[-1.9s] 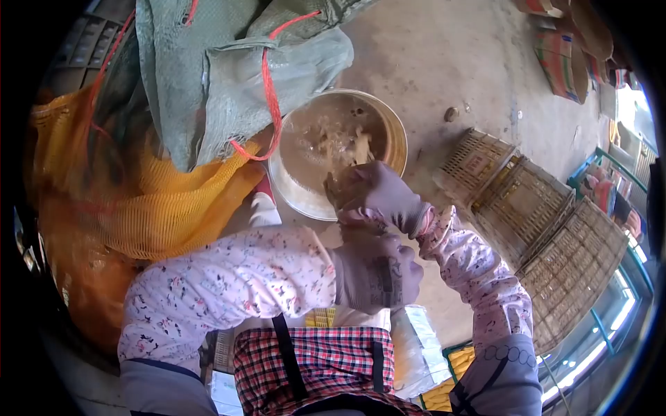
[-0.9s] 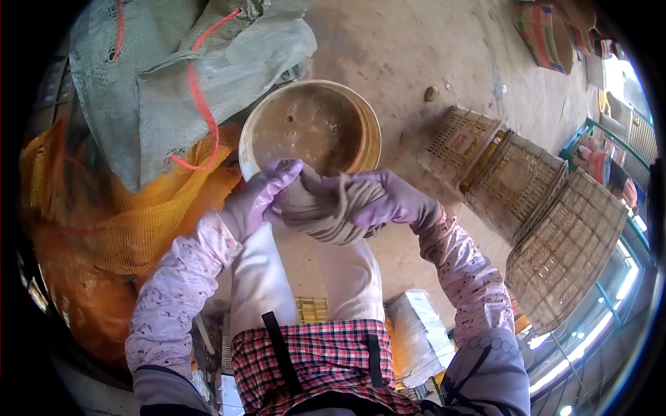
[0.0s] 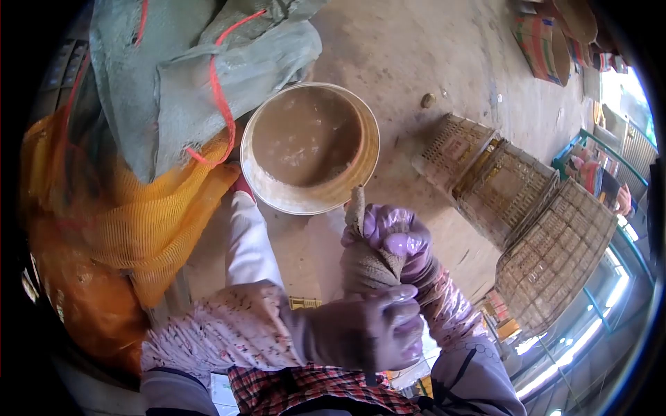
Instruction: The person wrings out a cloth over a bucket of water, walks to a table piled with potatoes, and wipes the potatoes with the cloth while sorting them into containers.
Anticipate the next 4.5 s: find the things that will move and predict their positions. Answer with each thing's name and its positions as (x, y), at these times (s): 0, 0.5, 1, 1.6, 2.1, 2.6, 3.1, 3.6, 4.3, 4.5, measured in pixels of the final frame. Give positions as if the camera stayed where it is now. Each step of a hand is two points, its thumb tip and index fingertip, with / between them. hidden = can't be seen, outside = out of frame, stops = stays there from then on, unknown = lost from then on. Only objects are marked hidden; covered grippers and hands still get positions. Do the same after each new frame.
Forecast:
gray-brown cloth: (368, 270) (345, 232) (343, 198) (320, 225) (313, 232) (361, 263) (358, 288) (355, 250) (362, 225) (365, 297)
left hand: (405, 350)/(417, 337) (383, 276)/(378, 270) (352, 235)/(353, 229) (287, 213)/(302, 187) (291, 194)/(303, 185) (326, 296)/(321, 257) (403, 346)/(401, 337) (384, 292)/(380, 287) (355, 206)/(341, 201) (317, 241)/(315, 237)
right hand: (396, 243)/(379, 240) (328, 210)/(331, 200) (335, 196)/(322, 184) (364, 207)/(324, 196) (328, 263)/(320, 220) (399, 267)/(393, 230) (345, 263)/(346, 254) (322, 235)/(325, 226) (376, 189)/(356, 191) (390, 291)/(375, 274)

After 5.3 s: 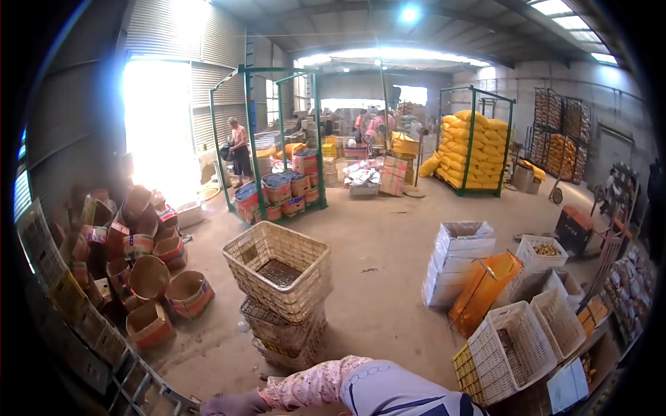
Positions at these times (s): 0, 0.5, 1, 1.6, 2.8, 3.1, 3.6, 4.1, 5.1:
left hand: (265, 349)/(265, 346) (290, 298)/(286, 293) (291, 295)/(285, 290) (291, 301)/(283, 295) outside unknown

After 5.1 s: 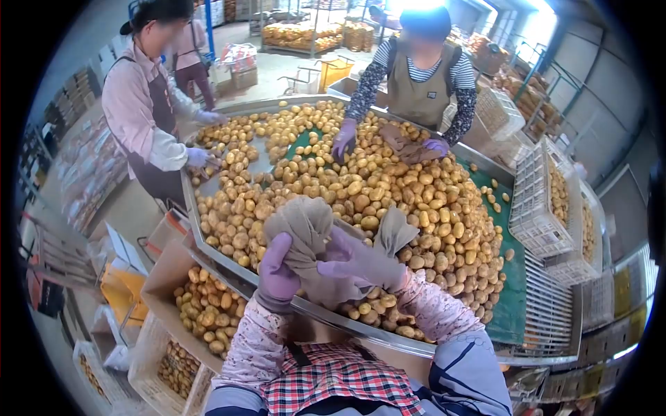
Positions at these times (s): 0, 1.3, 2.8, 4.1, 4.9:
gray-brown cloth: (317, 248) (364, 209) (367, 203) (347, 189) (343, 189)
left hand: (280, 233)/(305, 215) (286, 193)/(289, 177) (300, 231)/(310, 226) (329, 227)/(336, 198) (317, 208)/(335, 197)
right hand: (326, 271)/(312, 243) (438, 181)/(435, 178) (448, 234)/(442, 217) (349, 221)/(355, 199) (345, 205)/(356, 191)

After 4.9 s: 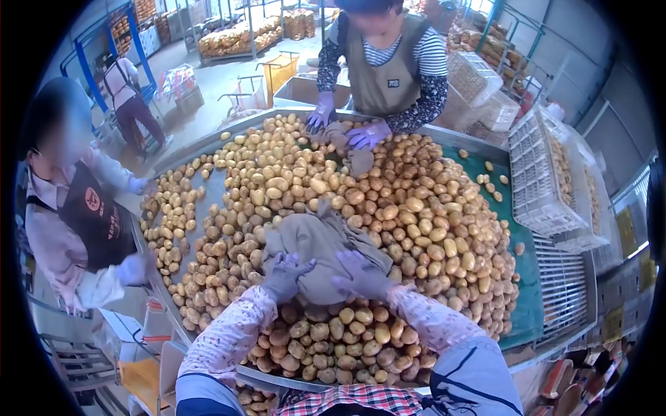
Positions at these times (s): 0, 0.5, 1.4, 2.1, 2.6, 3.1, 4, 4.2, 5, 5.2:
gray-brown cloth: (321, 253) (385, 256) (337, 230) (423, 198) (397, 196) (366, 253) (368, 231) (358, 243) (298, 213) (311, 230)
left hand: (297, 282)/(314, 261) (339, 260)/(352, 229) (334, 263)/(333, 246) (401, 179)/(408, 158) (350, 217)/(354, 196) (329, 273)/(337, 261) (354, 247)/(355, 231) (336, 258)/(333, 248) (294, 198)/(284, 186) (301, 230)/(294, 223)
right hand: (330, 284)/(337, 252) (425, 251)/(428, 227) (344, 238)/(348, 218) (438, 172)/(459, 156) (369, 192)/(373, 177) (360, 260)/(360, 253) (371, 213)/(376, 203) (386, 223)/(387, 219) (289, 193)/(296, 176) (299, 225)/(301, 205)

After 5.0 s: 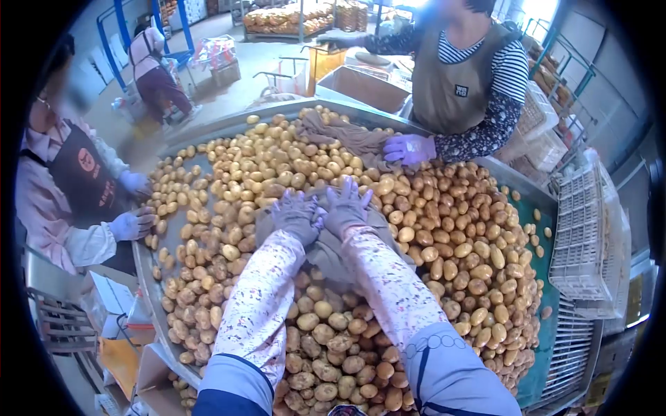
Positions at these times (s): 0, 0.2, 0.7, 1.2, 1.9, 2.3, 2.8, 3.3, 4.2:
gray-brown cloth: (325, 237) (339, 267) (367, 331) (334, 233) (355, 338) (310, 241) (314, 213) (320, 312) (332, 281)
left hand: (323, 220)/(313, 200) (327, 267)/(318, 253) (356, 383)/(366, 346) (334, 217)/(320, 190) (347, 351)/(346, 321) (301, 253)/(288, 213) (313, 226)/(304, 202) (303, 339)/(302, 306) (315, 299)/(314, 268)
right hand: (319, 211)/(330, 189) (325, 260)/(331, 233) (375, 365)/(378, 337) (329, 210)/(329, 185) (365, 337)/(355, 323) (299, 244)/(304, 211) (308, 226)/(311, 200) (325, 338)/(324, 305) (326, 288)/(324, 268)

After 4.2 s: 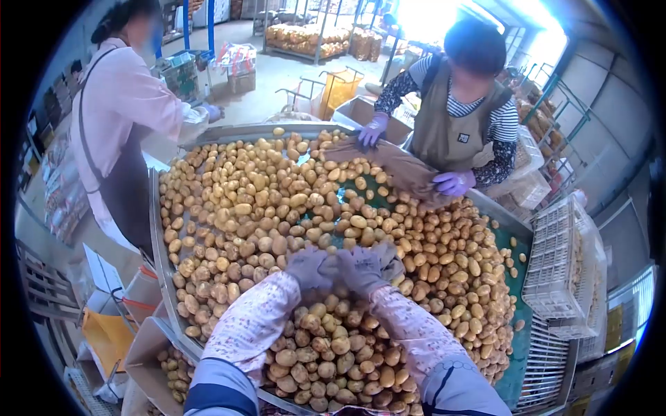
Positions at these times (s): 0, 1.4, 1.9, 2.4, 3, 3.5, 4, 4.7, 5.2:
gray-brown cloth: (343, 268) (351, 272) (336, 182) (346, 220) (333, 217) (329, 193) (354, 249) (358, 208) (401, 249)
left hand: (328, 282)/(328, 258) (312, 289)/(322, 267) (271, 266)/(267, 235) (273, 264)/(268, 235) (273, 263)/(268, 234) (274, 263)/(268, 233) (274, 262)/(267, 233) (275, 262)/(269, 233) (286, 247)/(281, 219)
right hand: (338, 273)/(338, 257) (365, 275)/(369, 261) (313, 177)/(323, 159) (318, 235)/(323, 229) (321, 225)/(322, 207) (303, 188)/(314, 170) (338, 266)/(332, 243) (342, 219)/(344, 205) (401, 256)/(416, 229)

